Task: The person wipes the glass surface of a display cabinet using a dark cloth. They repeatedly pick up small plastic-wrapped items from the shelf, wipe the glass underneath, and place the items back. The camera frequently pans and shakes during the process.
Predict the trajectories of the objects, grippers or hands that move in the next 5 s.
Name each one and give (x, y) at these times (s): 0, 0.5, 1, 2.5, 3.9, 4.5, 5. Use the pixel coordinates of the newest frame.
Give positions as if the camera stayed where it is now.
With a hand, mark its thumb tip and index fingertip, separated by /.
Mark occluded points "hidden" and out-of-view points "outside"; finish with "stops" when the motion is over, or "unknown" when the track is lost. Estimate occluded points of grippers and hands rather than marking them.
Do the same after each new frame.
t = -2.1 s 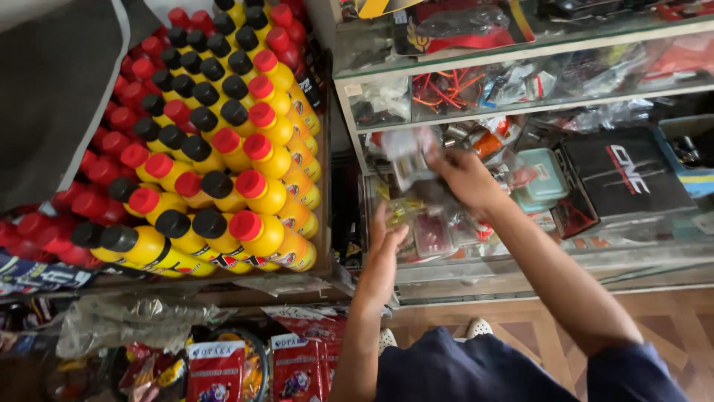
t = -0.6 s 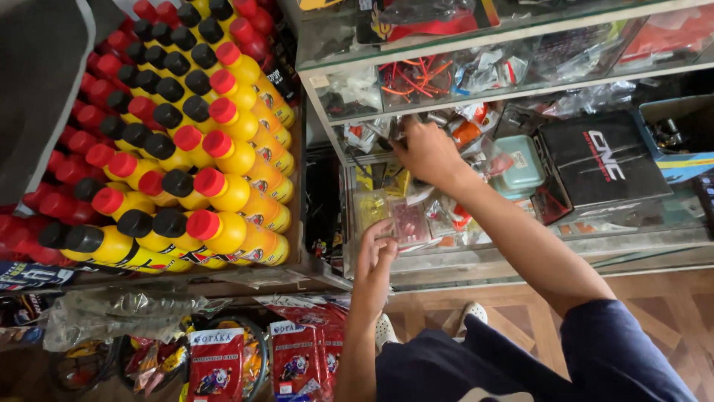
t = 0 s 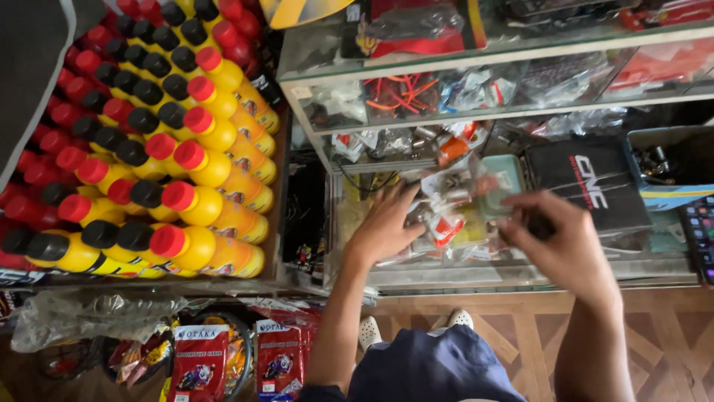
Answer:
dark grey cloth: (538, 223) (521, 268) (522, 282) (367, 264) (377, 277) (501, 273) (533, 289)
orange and white plastic parts packet: hidden (409, 194) (398, 190) (375, 244) (389, 242) (461, 262) (495, 269)
left hand: (420, 229)/(421, 180) (418, 209)/(426, 172) (395, 205)/(397, 176) (355, 249)/(380, 247) (353, 258)/(386, 243) (446, 280)/(453, 241) (496, 301)/(496, 263)
right hand: (504, 231)/(506, 206) (494, 273)/(491, 259) (500, 291)/(492, 273) (362, 305)/(351, 288) (374, 342)/(375, 276) (491, 298)/(490, 256) (528, 325)/(534, 268)

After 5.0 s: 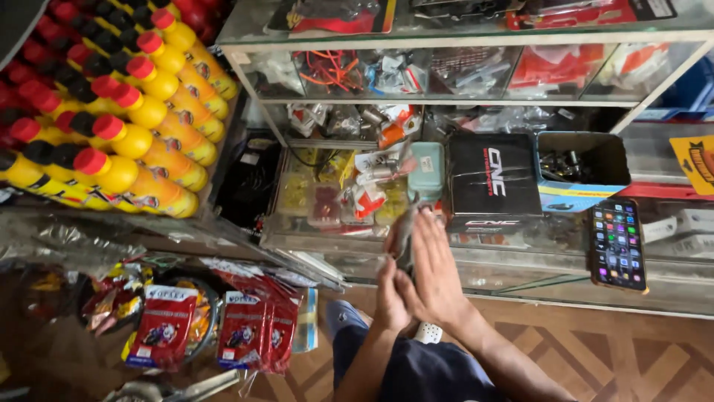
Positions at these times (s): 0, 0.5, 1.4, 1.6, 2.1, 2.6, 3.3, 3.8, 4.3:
dark grey cloth: (405, 240) (388, 248) (395, 256) (375, 214) (271, 210) (275, 221) (297, 227) (329, 240) (347, 243)
orange and white plastic parts packet: (396, 232) (375, 224) (381, 223) (338, 216) (299, 208) (264, 197) (306, 200) (276, 190) (322, 139)
left hand: (390, 259)/(401, 229) (365, 256)/(373, 225) (372, 233)/(365, 190) (310, 219)/(340, 217) (294, 221)/(324, 218) (268, 213)/(298, 196) (292, 219)/(310, 190) (251, 189)/(292, 172) (330, 144)/(330, 131)
right hand: (397, 271)/(408, 222) (392, 295)/(392, 240) (388, 246)/(384, 241) (365, 246)/(374, 215) (262, 253)/(277, 194) (264, 276)/(286, 219) (292, 273)/(295, 216) (342, 247)/(341, 265) (360, 247)/(349, 246)

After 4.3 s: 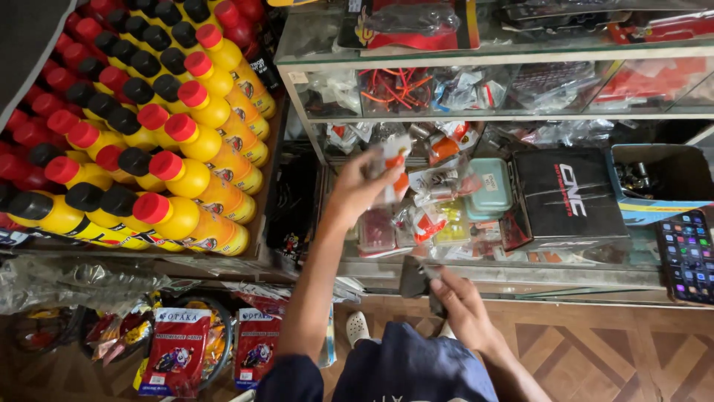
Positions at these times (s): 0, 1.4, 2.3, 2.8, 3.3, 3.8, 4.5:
dark grey cloth: (418, 279) (446, 267) (447, 279) (481, 229) (411, 210) (388, 228) (388, 237)
orange and white plastic parts packet: (389, 168) (394, 139) stops
clear and white packet with metal part: (441, 181) (441, 181) (444, 164) (409, 179) (393, 218) (412, 208) (380, 206)
left hand: (399, 173)/(387, 154) (408, 146)/(386, 116) (442, 184)/(441, 173) (407, 183)/(408, 164) (405, 222)/(404, 209) (351, 210)/(397, 198) (345, 220)/(393, 205)
right hand: (435, 284)/(419, 282) (452, 274)/(440, 262) (453, 286)/(448, 274) (489, 251)/(490, 228) (393, 271)/(414, 209) (381, 310)/(382, 230) (387, 296)/(393, 236)

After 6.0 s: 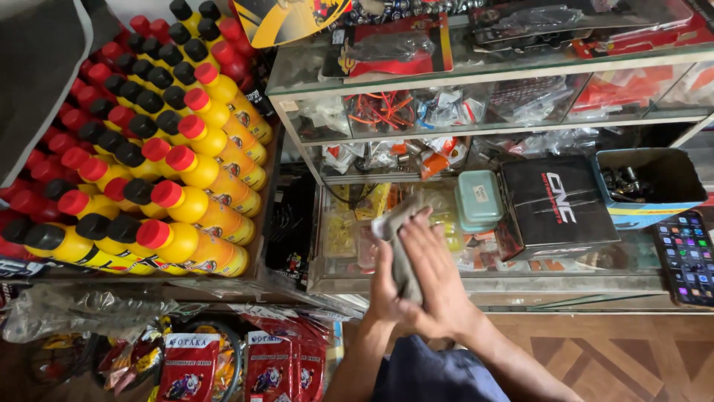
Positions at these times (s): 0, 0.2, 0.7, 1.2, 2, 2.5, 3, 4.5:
dark grey cloth: (403, 248) (401, 240) (389, 246) (401, 246) (376, 238) (381, 256) (352, 271) (365, 253)
clear and white packet with metal part: (386, 226) (414, 210) (364, 207) (378, 221) (395, 214) (345, 227) (347, 250) (350, 221)
left hand: (391, 261)/(411, 213) (388, 240)/(415, 217) (357, 231)/(397, 192) (381, 258)/(384, 230) (403, 255)/(400, 219) (335, 253)/(346, 263) (350, 275)/(372, 252) (343, 255)/(367, 236)
right hand: (402, 300)/(402, 235) (401, 284)/(400, 223) (390, 304)/(386, 247) (396, 286)/(401, 230) (373, 296)/(370, 228) (391, 313)/(389, 256) (353, 329)/(342, 266) (372, 303)/(365, 239)

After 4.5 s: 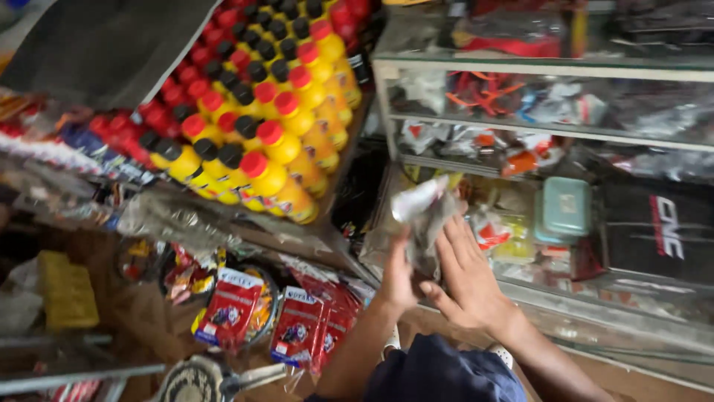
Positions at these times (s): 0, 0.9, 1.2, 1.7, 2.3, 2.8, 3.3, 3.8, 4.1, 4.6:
dark grey cloth: (430, 234) (489, 275) (486, 280) (478, 290) (474, 296) (480, 299) (507, 275) (519, 273) (532, 272) (546, 222)
clear and white packet with metal part: (417, 203) (408, 204) (419, 176) (439, 132) (442, 126) (433, 125) (427, 132) stops
crumpled red and white plastic packet: (488, 231) (488, 231) (488, 231) (488, 231) (488, 231) (488, 231) (491, 223) (486, 218) (483, 205) (459, 247)
left hand: (403, 234)/(429, 222) (416, 212)/(421, 196) (427, 182)/(430, 162) (453, 139)/(435, 122) (458, 111)/(454, 102) (454, 120)/(449, 117) (509, 246)/(485, 191) (490, 243)/(485, 191) (490, 232)/(485, 175) (479, 259)/(456, 231)
right hand: (425, 284)/(433, 221) (518, 262)/(500, 292) (515, 272)/(495, 280) (506, 281)/(491, 308) (504, 292)/(490, 311) (499, 295)/(483, 308) (530, 283)/(524, 266) (548, 276)/(533, 282) (543, 290)/(553, 271) (518, 222)/(546, 228)

